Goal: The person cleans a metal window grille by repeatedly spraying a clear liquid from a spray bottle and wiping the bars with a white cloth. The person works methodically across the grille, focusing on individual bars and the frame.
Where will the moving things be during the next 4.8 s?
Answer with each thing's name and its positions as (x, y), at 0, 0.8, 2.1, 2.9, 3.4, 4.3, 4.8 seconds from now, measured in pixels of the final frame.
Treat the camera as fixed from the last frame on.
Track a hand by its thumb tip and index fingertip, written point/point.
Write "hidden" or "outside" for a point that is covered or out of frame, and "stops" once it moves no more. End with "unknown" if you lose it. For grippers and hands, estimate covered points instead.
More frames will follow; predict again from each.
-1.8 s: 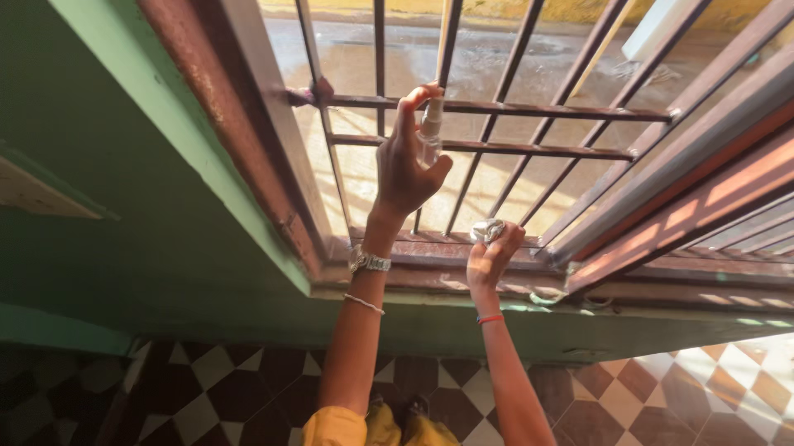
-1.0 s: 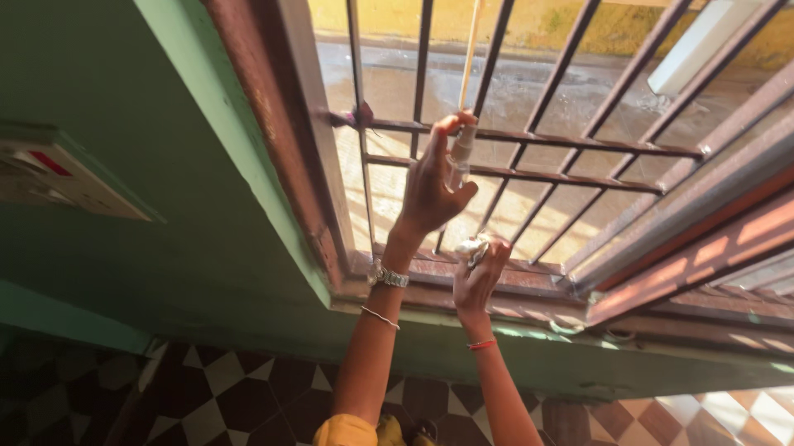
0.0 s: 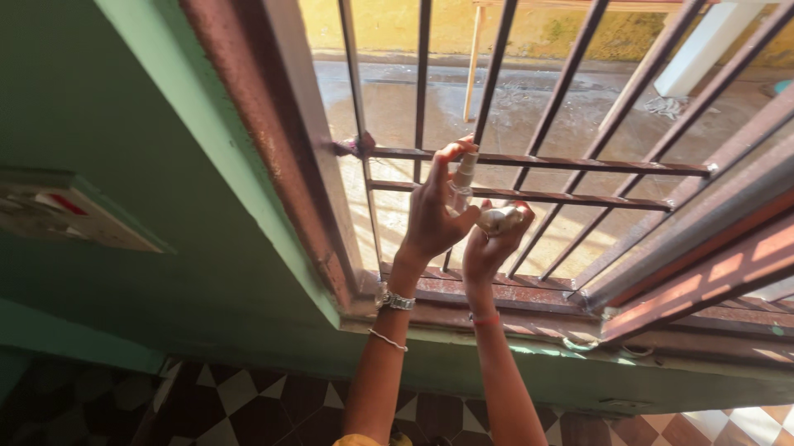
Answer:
small clear spray bottle: (460, 187) (463, 188) (459, 183) (463, 191) (464, 190) (471, 183) (481, 185)
crumpled white cloth: (500, 219) (496, 232) hidden (529, 174) (592, 219) (370, 218) (562, 199)
left hand: (484, 200)/(462, 149) (475, 201)/(461, 148) (481, 201)/(464, 139) (474, 207)/(466, 154) (470, 208)/(469, 155) (468, 213)/(485, 141) (472, 214)/(490, 151)
right hand: (486, 206)/(498, 211) (489, 224)/(497, 219) (444, 211)/(469, 198) (523, 157)/(575, 132) (591, 236)/(623, 220) (371, 212)/(381, 181) (538, 230)/(547, 206)

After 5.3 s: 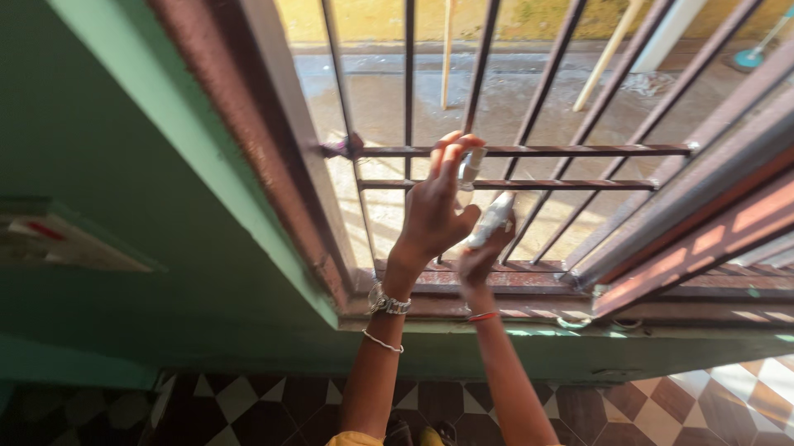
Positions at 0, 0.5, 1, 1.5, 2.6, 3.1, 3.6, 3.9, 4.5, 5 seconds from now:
crumpled white cloth: (491, 221) (488, 237) (469, 247) (455, 244) hidden (410, 241) (415, 212) (449, 280) hidden hidden
right hand: (477, 231)/(505, 206) (478, 228)/(480, 220) (455, 242)/(465, 231) (439, 236)/(444, 238) (422, 251)/(433, 232) (406, 270)/(412, 253) (418, 240)/(425, 225) (435, 270)/(443, 259) (435, 246)/(448, 231) (455, 215)/(465, 201)

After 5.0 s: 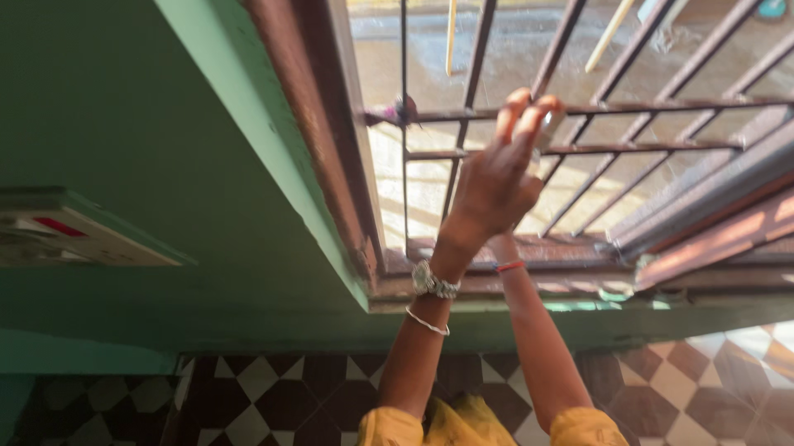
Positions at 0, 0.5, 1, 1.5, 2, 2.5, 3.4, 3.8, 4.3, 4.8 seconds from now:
crumpled white cloth: hidden (571, 191) (509, 223) (534, 181) (598, 223) (549, 226) (602, 223) (606, 192) (643, 164) (584, 209)
left hand: (524, 175)/(539, 98) (525, 179)/(539, 107) (525, 171)/(534, 98) (530, 173)/(535, 102) (543, 180)/(549, 110) (533, 177)/(548, 109) (531, 172)/(536, 107) (534, 166)/(537, 99) (533, 167)/(545, 101) (534, 167)/(546, 100)
right hand: (485, 192)/(494, 176) (554, 183)/(574, 179) (495, 215)/(510, 206) (529, 168)/(530, 167) (590, 203)/(607, 205) (539, 205)/(537, 215) (594, 213)/(595, 210) (598, 179)/(603, 188) (621, 141)/(626, 140) (569, 196)/(597, 198)

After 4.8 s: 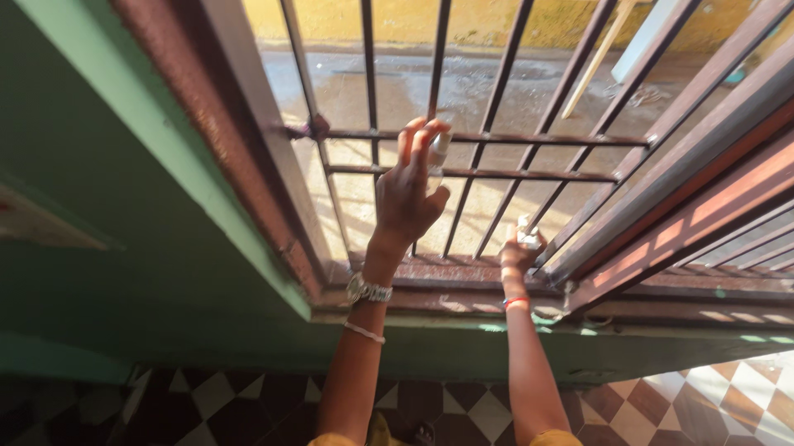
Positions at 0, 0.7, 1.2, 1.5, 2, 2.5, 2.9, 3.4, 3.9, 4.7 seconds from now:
small clear spray bottle: (435, 161) (446, 161) (447, 159) (448, 161) (454, 158) (455, 155) (445, 152) (457, 155) stops
crumpled white cloth: (528, 234) (511, 261) (495, 282) (513, 277) (486, 276) (463, 275) (478, 272) (498, 282) (518, 292) (450, 292)
right hand: (514, 221)/(541, 225) (523, 252)/(519, 251) (502, 279)/(516, 255) (505, 271)/(525, 268) (421, 267)/(435, 265) (454, 282)/(453, 279) (467, 281)/(465, 275) (407, 289)/(406, 282) (506, 298)/(512, 288) (452, 312)/(441, 300)

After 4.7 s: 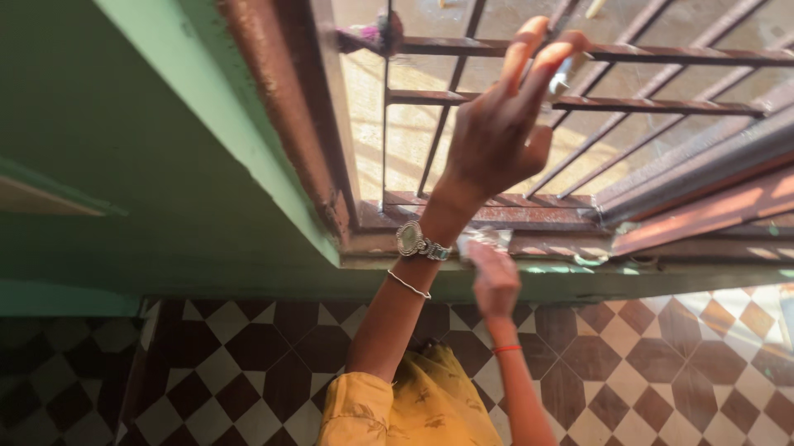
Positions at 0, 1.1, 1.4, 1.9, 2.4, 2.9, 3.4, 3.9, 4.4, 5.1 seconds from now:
small clear spray bottle: (556, 85) (532, 291) (555, 304) (539, 288) (516, 297) (519, 306) (521, 313) (543, 315) (593, 336) (602, 272)
crumpled white cloth: (485, 243) (522, 269) (548, 268) (449, 109) (431, 158) (428, 127) (420, 195) (487, 126) (456, 184) (536, 135)
left hand: (527, 117)/(559, 48) (524, 273)/(533, 251) (541, 280)/(542, 256) (467, 124)/(424, 97) (439, 159)/(418, 144) (444, 108)/(434, 121) (432, 204)/(415, 188) (505, 116)/(499, 120) (448, 181)/(458, 172) (556, 130)/(523, 100)
right hand: (487, 264)/(476, 252) (538, 290)/(533, 270) (555, 296)/(558, 267) (529, 280)/(525, 254) (507, 290)/(501, 266) (510, 300)/(500, 278) (514, 308)/(503, 285) (535, 297)/(525, 284) (617, 318)/(581, 279) (634, 264)/(607, 217)

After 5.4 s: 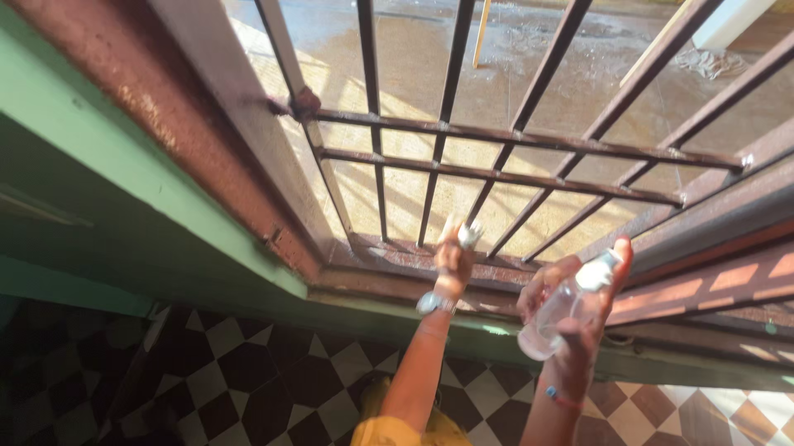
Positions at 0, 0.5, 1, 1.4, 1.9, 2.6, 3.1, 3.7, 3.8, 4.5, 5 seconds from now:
small clear spray bottle: (566, 310) (573, 316) (560, 379) (578, 390) (588, 423) (575, 429) (543, 401) (596, 343) (594, 346) (565, 358) (536, 351)
crumpled white cloth: (468, 235) (454, 241) (532, 187) (503, 231) (456, 255) (442, 166) (435, 220) (394, 158) (398, 186) (452, 177) (444, 179)
left hand: (471, 242)/(460, 221) (455, 247)/(439, 234) (554, 184)/(543, 183) (512, 234)/(504, 224) (470, 252)/(455, 239) (450, 153)/(438, 153) (437, 217)/(424, 206) (402, 158)/(395, 153) (403, 181)/(391, 167) (469, 169)/(422, 163) (434, 184)/(423, 166)
right hand: (556, 317)/(617, 246) (550, 297)/(631, 268) (536, 354)/(595, 347) (554, 361)/(621, 370) (565, 388)/(643, 404) (549, 396)/(629, 404) (512, 377)/(575, 372) (563, 312)/(662, 305) (558, 310)/(659, 294) (536, 337)/(607, 304) (514, 335)/(565, 299)

